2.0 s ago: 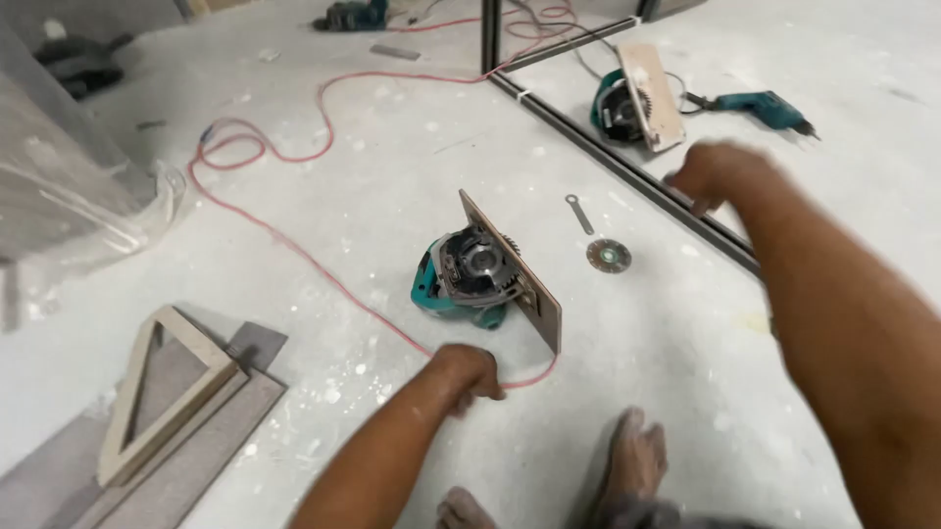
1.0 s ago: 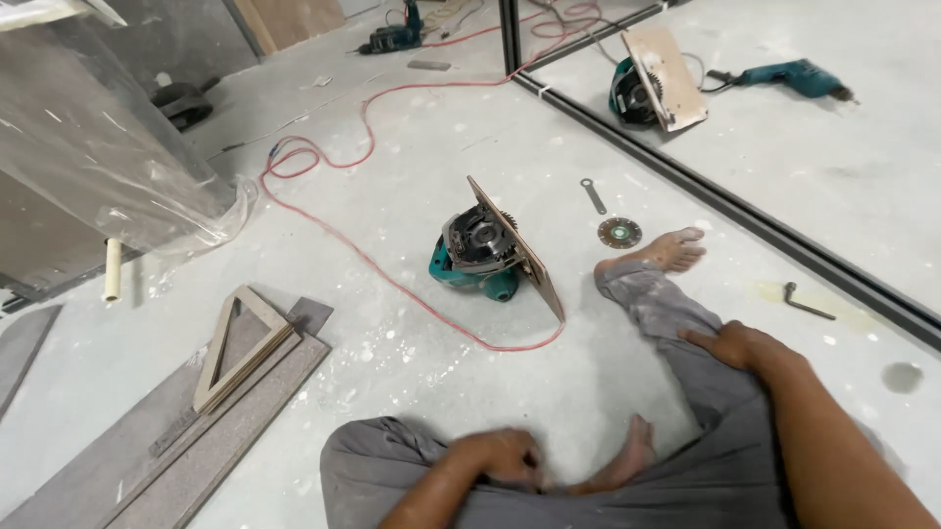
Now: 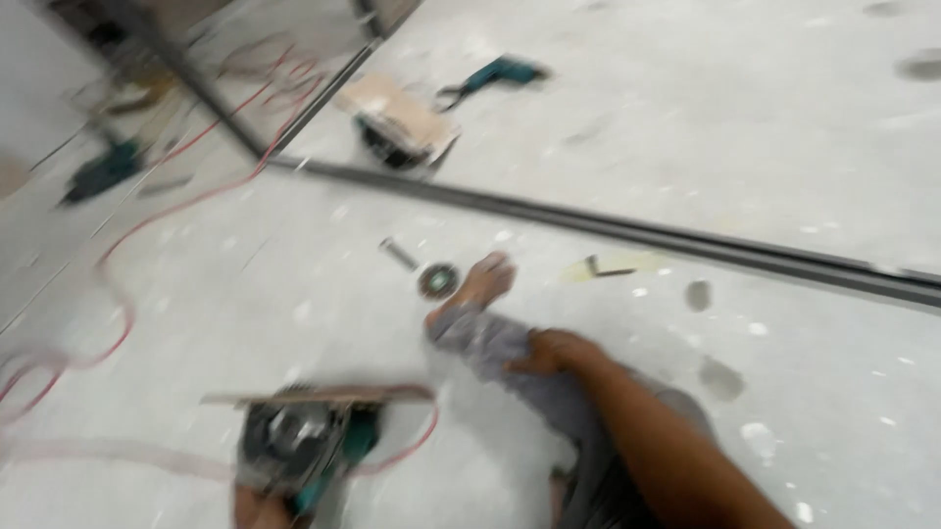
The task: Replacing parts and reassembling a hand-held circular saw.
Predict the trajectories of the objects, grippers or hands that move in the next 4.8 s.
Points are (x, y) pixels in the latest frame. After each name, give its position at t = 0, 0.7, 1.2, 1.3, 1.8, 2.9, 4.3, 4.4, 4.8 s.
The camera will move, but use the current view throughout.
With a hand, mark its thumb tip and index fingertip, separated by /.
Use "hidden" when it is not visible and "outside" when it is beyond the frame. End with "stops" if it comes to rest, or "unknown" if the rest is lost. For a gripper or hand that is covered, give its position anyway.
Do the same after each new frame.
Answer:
teal circular saw with wooden base plate: (306, 438) (316, 475) (340, 507) (323, 509) (346, 506) stops
silver toothed saw blade: (298, 423) (310, 449) (345, 477) (329, 476) (342, 484) stops
round dark flange washer: (297, 428) (299, 460) (332, 485) (313, 486) hidden hidden (339, 491) stops
small blade bolt: hidden (316, 447) (351, 478) (333, 478) (322, 486) (344, 491) (306, 490) (283, 491) hidden
left hand: (313, 521)/(292, 473) outside/(286, 508) outside outside (329, 488)/(320, 485) (342, 499)/(335, 484) (329, 488)/(324, 469) (292, 489)/(294, 472) (361, 498)/(323, 491)
right hand: (515, 372)/(546, 359) (505, 360)/(543, 331) (508, 357)/(547, 331) (506, 356)/(544, 330) (508, 353)/(546, 331) (512, 360)/(550, 337) stops

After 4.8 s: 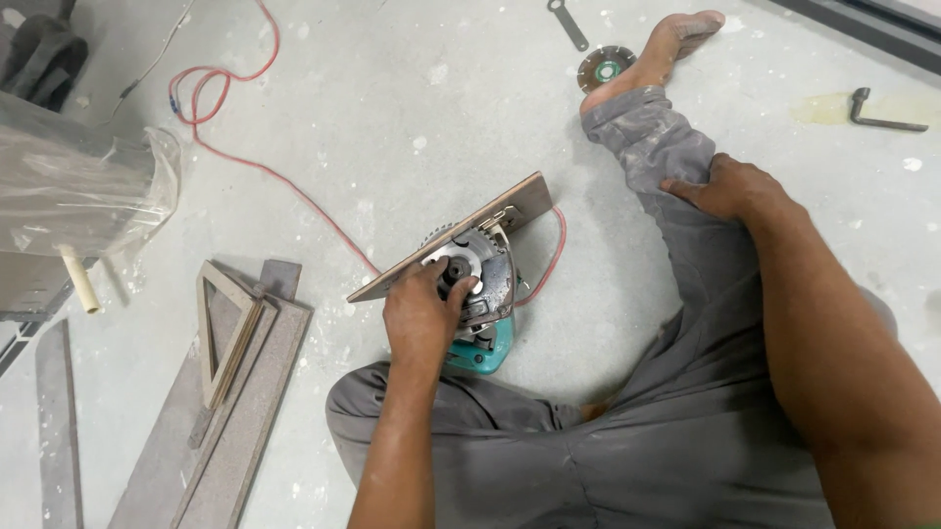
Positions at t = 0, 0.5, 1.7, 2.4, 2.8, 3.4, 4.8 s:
silver toothed saw blade: (460, 267) (460, 267) (455, 266) (415, 187) (539, 196) (610, 301) (602, 288)
dark cutting disc with green center: (606, 71) (606, 71) (606, 71) (606, 71) (606, 71) (606, 71) (537, 95)
round dark flange washer: (456, 270) hidden (570, 344) stops
left hand: (477, 279)/(442, 262) (533, 299)/(506, 270) (438, 227)/(440, 245) (385, 178)/(395, 201) (530, 216)/(512, 223) (608, 254)/(593, 260) (486, 91)/(466, 86)

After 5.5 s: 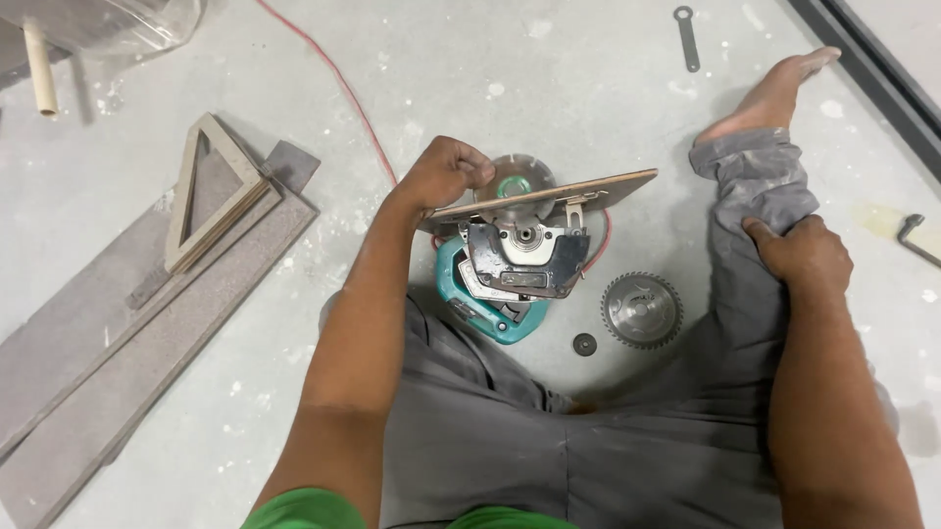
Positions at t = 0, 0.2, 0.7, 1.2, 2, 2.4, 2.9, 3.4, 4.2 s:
dark cutting disc with green center: (513, 187) (518, 230) (515, 243) stops
round dark flange washer: (584, 344) (584, 344) (584, 344) (584, 344) (584, 344) (577, 339) (574, 383) (581, 346) (533, 231)
left hand: (489, 165)/(487, 166) (505, 188)/(502, 189) (518, 203)/(506, 202) (526, 198)/(511, 191) (421, 266)/(422, 264) (390, 256)/(404, 264) (404, 251)/(419, 261) (409, 246)/(426, 254) (414, 244)/(428, 252)
right hand: (742, 225)/(808, 233) (742, 226)/(806, 237) (741, 227)/(802, 238) (743, 224)/(804, 237) (650, 286)/(659, 268) (579, 350)/(572, 327) (577, 392)/(550, 372) (605, 359)/(570, 324) (535, 246)/(536, 194)

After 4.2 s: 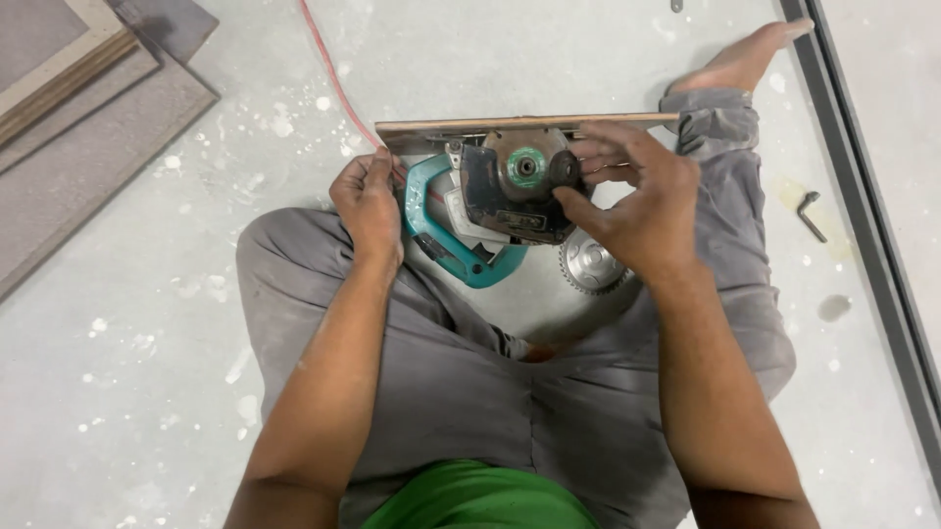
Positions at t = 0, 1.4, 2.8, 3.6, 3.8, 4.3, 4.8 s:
round dark flange washer: (563, 168) (529, 174) stops
small blade bolt: hidden hidden (566, 239) (559, 151) (531, 168) stops
left hand: (382, 150)/(398, 165) (387, 155)/(403, 169) (352, 151)/(382, 152) (341, 102)/(369, 120) (343, 105)/(372, 125) (347, 104)/(376, 124) (355, 105)/(380, 125)
right hand: (562, 186)/(589, 124) (524, 197)/(550, 142) (570, 252)/(574, 241) (570, 156)/(569, 137) (546, 174)/(539, 156) (529, 179)/(547, 169) (535, 180)/(534, 158)

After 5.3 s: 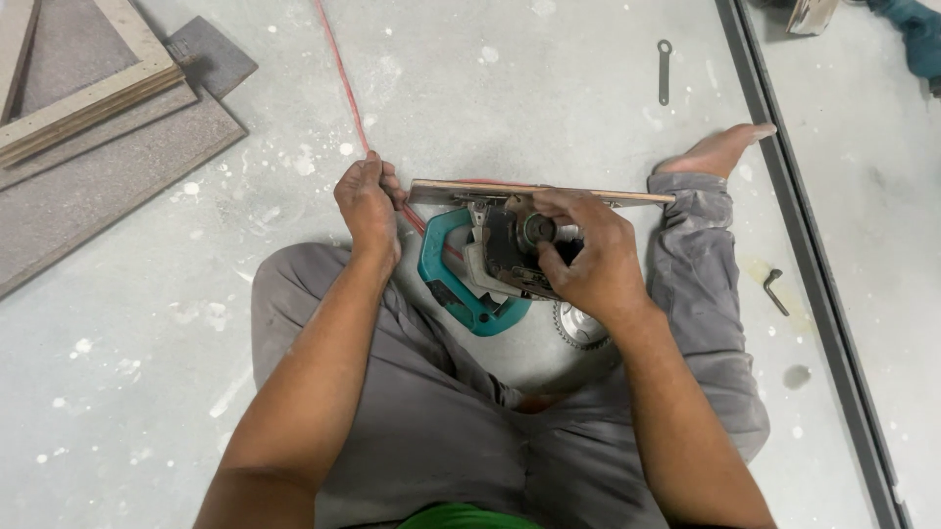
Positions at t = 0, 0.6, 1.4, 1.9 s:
teal circular saw with wooden base plate: (500, 248) (500, 248) (518, 257) (522, 260)
dark cutting disc with green center: (532, 222) (532, 222) (547, 232) (555, 236)
round dark flange washer: (538, 228) (538, 228) (553, 239) (560, 241)
small blade bolt: (543, 228) (542, 226) (563, 239) (566, 241)
left hand: (372, 153)/(391, 172) (371, 151)/(391, 171) (378, 165)/(394, 184) (384, 168)/(399, 186)
right hand: (541, 243)/(538, 198) (577, 251)/(551, 205) (559, 244)/(568, 212) (565, 257)/(571, 208)

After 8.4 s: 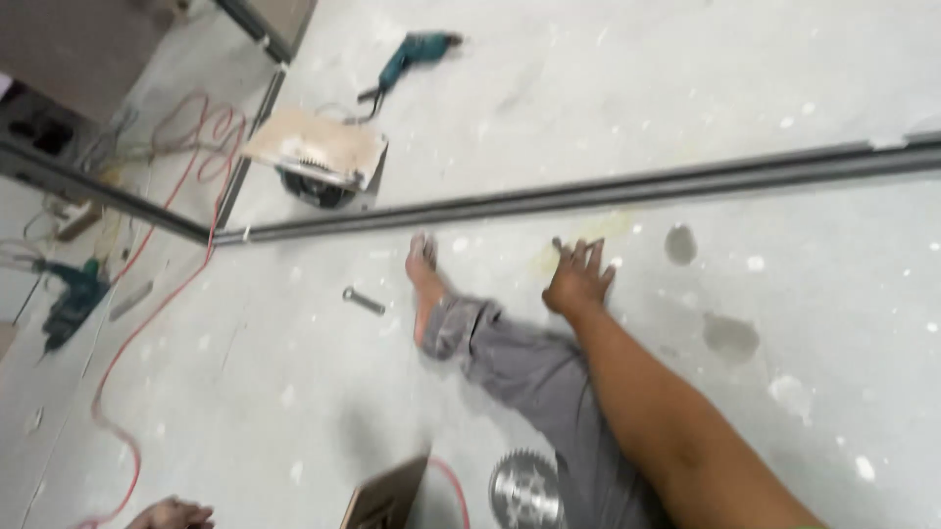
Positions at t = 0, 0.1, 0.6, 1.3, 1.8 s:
flat metal spanner: (363, 300) (363, 300) (354, 301) (364, 303) (382, 315)
left hand: (190, 460)/(200, 458) (237, 399)/(242, 401) (380, 311)/(357, 333) (395, 307)/(373, 311) (385, 328)/(365, 343)
right hand: (550, 277)/(567, 235) (553, 284)/(566, 245) (563, 266)/(559, 252) stops

